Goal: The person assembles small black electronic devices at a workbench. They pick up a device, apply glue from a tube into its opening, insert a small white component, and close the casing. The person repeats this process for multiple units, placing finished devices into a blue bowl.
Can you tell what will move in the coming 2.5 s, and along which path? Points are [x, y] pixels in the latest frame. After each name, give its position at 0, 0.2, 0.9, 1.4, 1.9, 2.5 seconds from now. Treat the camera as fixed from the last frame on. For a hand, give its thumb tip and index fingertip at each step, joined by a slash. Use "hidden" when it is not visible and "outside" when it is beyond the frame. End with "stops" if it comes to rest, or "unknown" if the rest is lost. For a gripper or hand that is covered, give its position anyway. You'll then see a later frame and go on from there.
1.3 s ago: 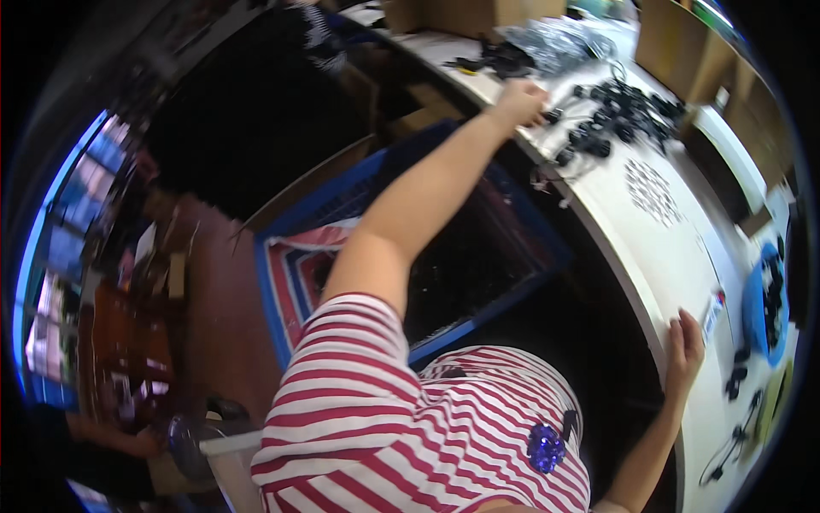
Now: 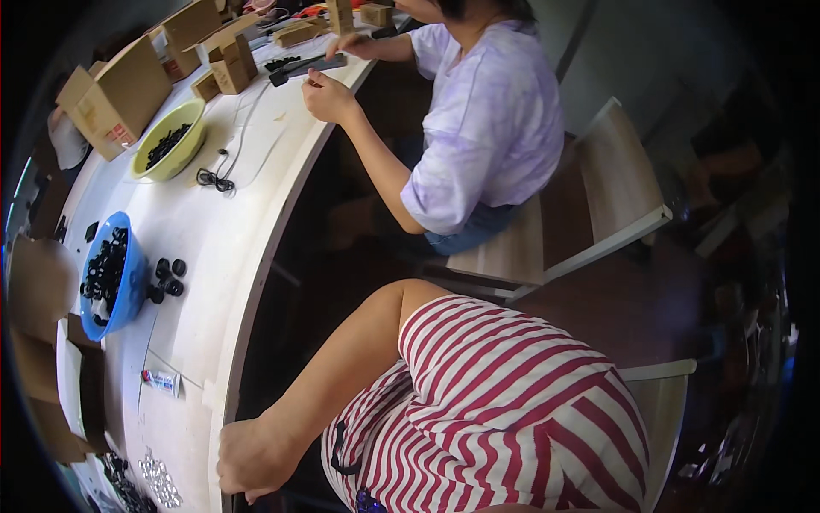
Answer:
small black round device with cable and connector: [223, 507] [227, 493] hidden hidden outside outside
right hand: [256, 497]/[241, 481] [247, 482]/[246, 470] outside/[261, 507] outside/[280, 502] [318, 409]/[317, 410] [309, 410]/[311, 406]

